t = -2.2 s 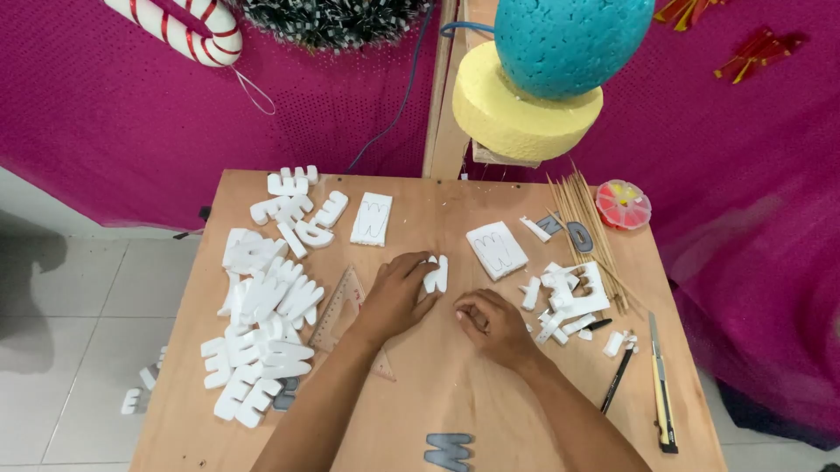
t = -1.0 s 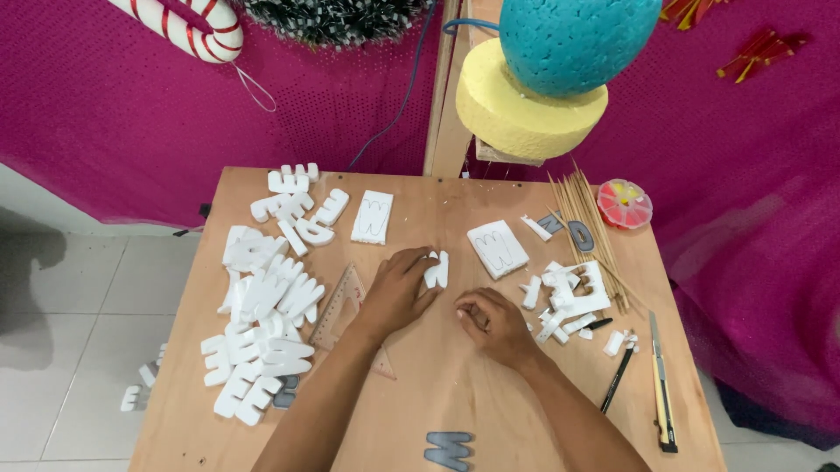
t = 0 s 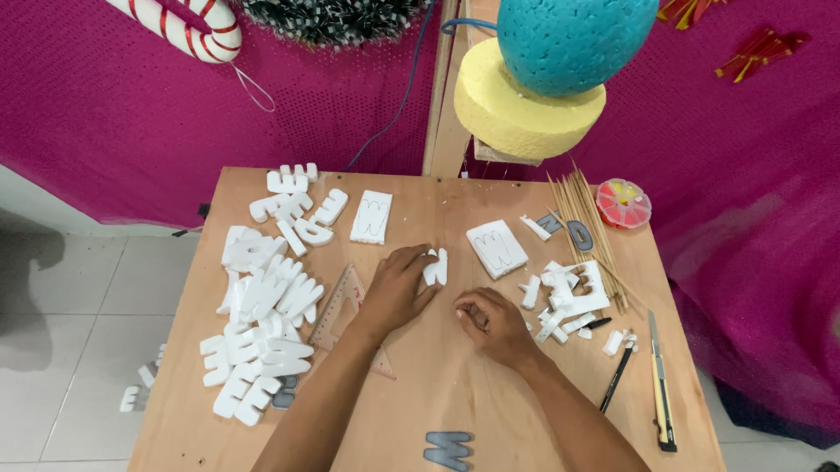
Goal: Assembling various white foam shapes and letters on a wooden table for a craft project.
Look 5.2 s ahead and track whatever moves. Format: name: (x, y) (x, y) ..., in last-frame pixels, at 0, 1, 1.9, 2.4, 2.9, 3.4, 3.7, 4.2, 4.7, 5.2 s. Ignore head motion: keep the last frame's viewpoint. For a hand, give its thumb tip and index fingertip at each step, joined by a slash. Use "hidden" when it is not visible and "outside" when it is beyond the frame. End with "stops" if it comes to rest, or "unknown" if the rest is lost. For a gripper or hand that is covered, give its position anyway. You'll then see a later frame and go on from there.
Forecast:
white foam letter M: (436, 267) (435, 266) (436, 262) (434, 259) (422, 251) (362, 219) (392, 292) (436, 322) (423, 310) (433, 322)
left hand: (435, 288)/(437, 261) (436, 286)/(437, 259) (435, 284)/(436, 255) (434, 278)/(433, 251) (426, 268)/(420, 244) (371, 238)/(350, 212) (401, 316)/(383, 280) (438, 344)/(436, 308) (428, 334)/(417, 294) (440, 349)/(429, 303)
right hand: (459, 311)/(457, 304) (458, 311)/(456, 304) (458, 312)/(456, 304) (459, 312)/(456, 304) (459, 313)/(456, 305) (459, 315)/(456, 307) (458, 328)/(453, 307) (455, 326)/(452, 302) (486, 341)/(478, 337) (502, 315)/(514, 314)

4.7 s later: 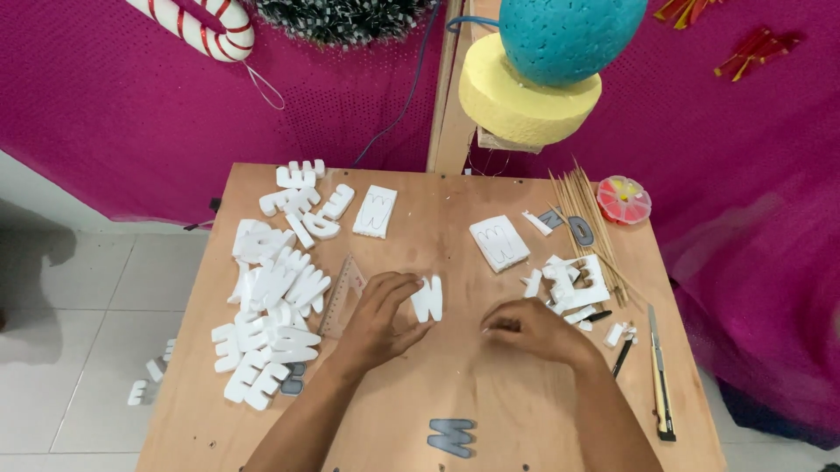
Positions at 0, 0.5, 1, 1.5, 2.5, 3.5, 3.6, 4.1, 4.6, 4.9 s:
white foam letter M: (428, 299) (438, 311) (443, 316) (439, 314) (444, 314) (458, 313) (453, 304) stops
left hand: (433, 322)/(423, 283) (445, 338)/(434, 291) (447, 339)/(442, 298) (447, 338)/(438, 294) (446, 329)/(449, 301) (445, 329)/(438, 315) (441, 322)/(431, 300) (441, 316)/(433, 305) (442, 319)/(435, 304) (445, 321)/(440, 304)
right hand: (489, 331)/(482, 328) (505, 307)/(517, 305) (462, 315)/(455, 309) (501, 283)/(488, 301) (474, 306)/(470, 311) (472, 302)/(470, 283) (472, 304)/(472, 280) (463, 315)/(462, 293) (463, 313)/(459, 292) (449, 327)/(463, 293)

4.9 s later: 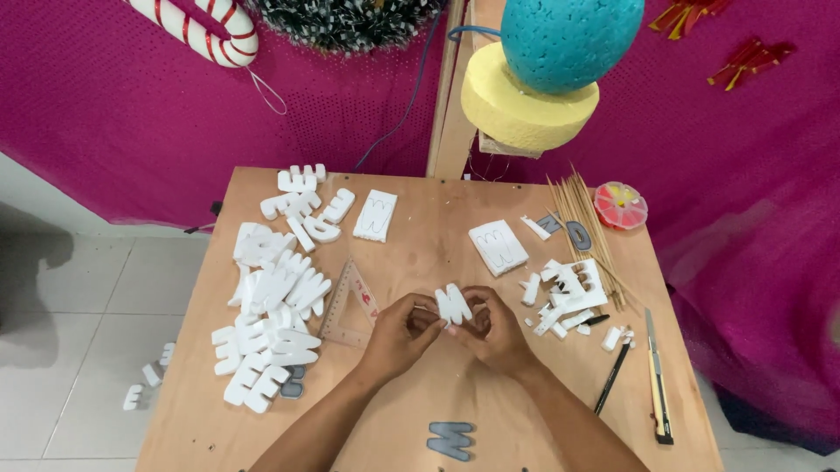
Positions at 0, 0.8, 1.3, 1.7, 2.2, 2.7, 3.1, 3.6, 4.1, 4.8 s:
white foam letter M: (453, 304) (469, 281) (466, 260) (463, 260) (463, 260) stops
left hand: (444, 324)/(440, 308) (414, 286)/(416, 283) stops
right hand: (449, 331)/(462, 297) (473, 299)/(470, 276) (474, 278)/(468, 254) (469, 274)/(465, 255) (468, 272)/(464, 255) (467, 275)/(464, 257) stops

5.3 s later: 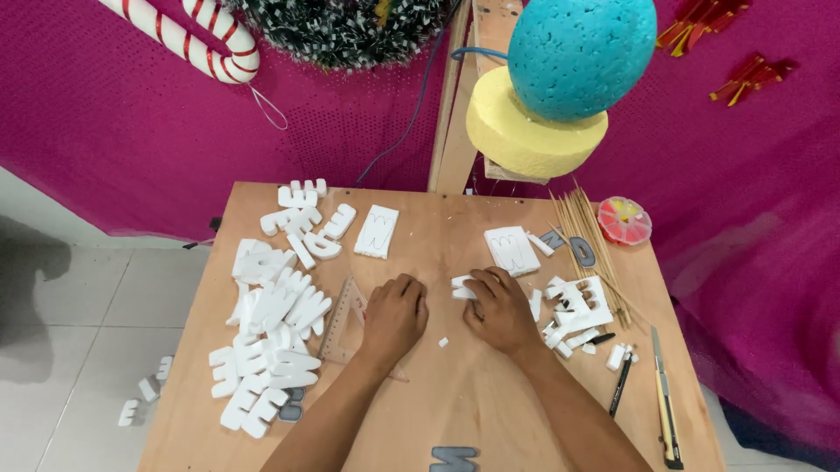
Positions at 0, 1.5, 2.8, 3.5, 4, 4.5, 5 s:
white foam letter M: (465, 287) (490, 322) (506, 313) (509, 310) (513, 310) (479, 346) (397, 383)
tiny white foam offcut: (442, 341) (442, 341) (469, 368) (445, 341) (460, 365) stops
left hand: (420, 302)/(421, 299) (428, 322)/(430, 321) (471, 371)/(476, 363) (440, 345)/(452, 335) (444, 341)/(459, 334) (428, 337)/(438, 334) (413, 317)/(430, 322)
right hand: (472, 301)/(465, 283) (487, 331)/(498, 310) (494, 328)/(516, 302) (499, 324)/(519, 300) (500, 321)/(524, 300) (477, 361)/(474, 326) (402, 389)/(419, 360)

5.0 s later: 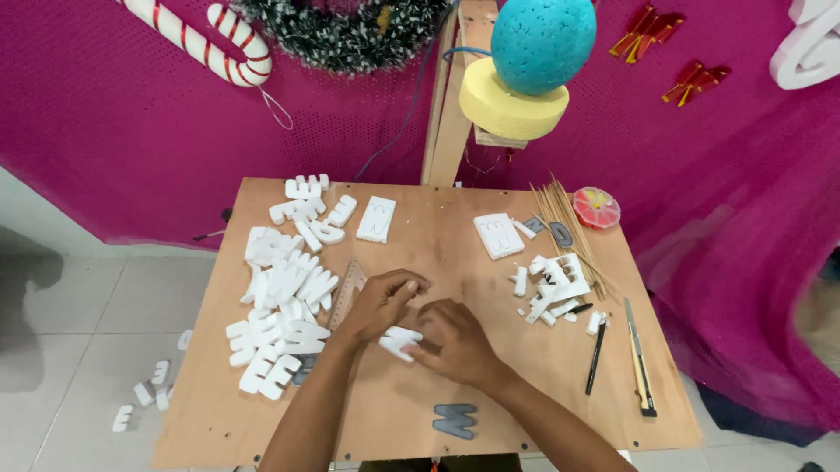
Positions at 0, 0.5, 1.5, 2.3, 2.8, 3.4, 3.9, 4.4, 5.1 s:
white foam letter M: (400, 344) (400, 342) (400, 342) (400, 342) (400, 342) (400, 342) (405, 336) (468, 265) (458, 254)
left hand: (414, 281)/(428, 287) (429, 292)/(443, 297) (417, 285)/(414, 291) (574, 333)/(552, 274) (622, 379)/(633, 316) (491, 324)/(492, 315) (378, 257)/(382, 255) (406, 263)/(410, 251) (415, 271)/(419, 239)
right hand: (405, 348)/(420, 323) (444, 298)/(446, 289) (512, 338)/(517, 333) (683, 292)/(604, 279) (682, 287)/(606, 280) (516, 330)/(512, 306) (413, 359)/(407, 317) (478, 280)/(468, 254) (468, 273)/(457, 247)

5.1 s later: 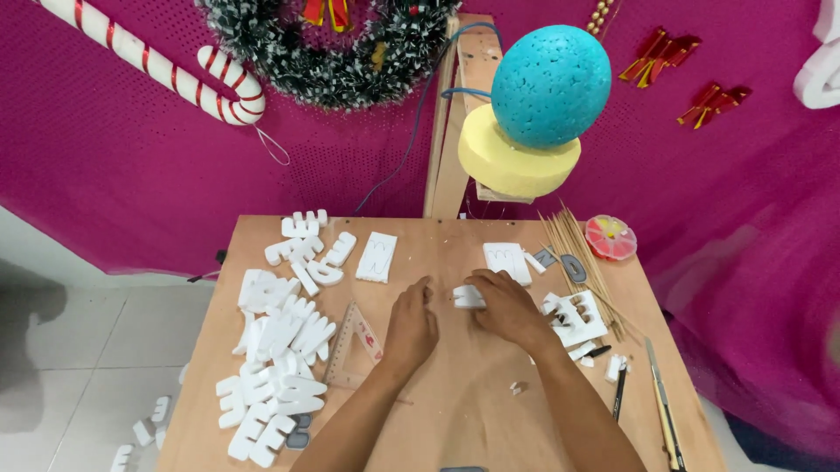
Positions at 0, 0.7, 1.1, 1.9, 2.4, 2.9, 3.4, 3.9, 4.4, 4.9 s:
white foam letter M: (469, 296) (472, 329) (455, 326) (453, 318) (452, 319) (453, 317) stops
left hand: (423, 314)/(426, 280) (429, 312)/(433, 290) (438, 321)/(443, 308) (438, 345)/(443, 323) (441, 343)/(443, 314) stops
right hand: (480, 316)/(466, 286) (489, 347)/(468, 318) (456, 348)/(461, 319) (466, 339)/(459, 314) (469, 340)/(463, 316) (469, 339)/(462, 315) (469, 337)/(461, 314) stops

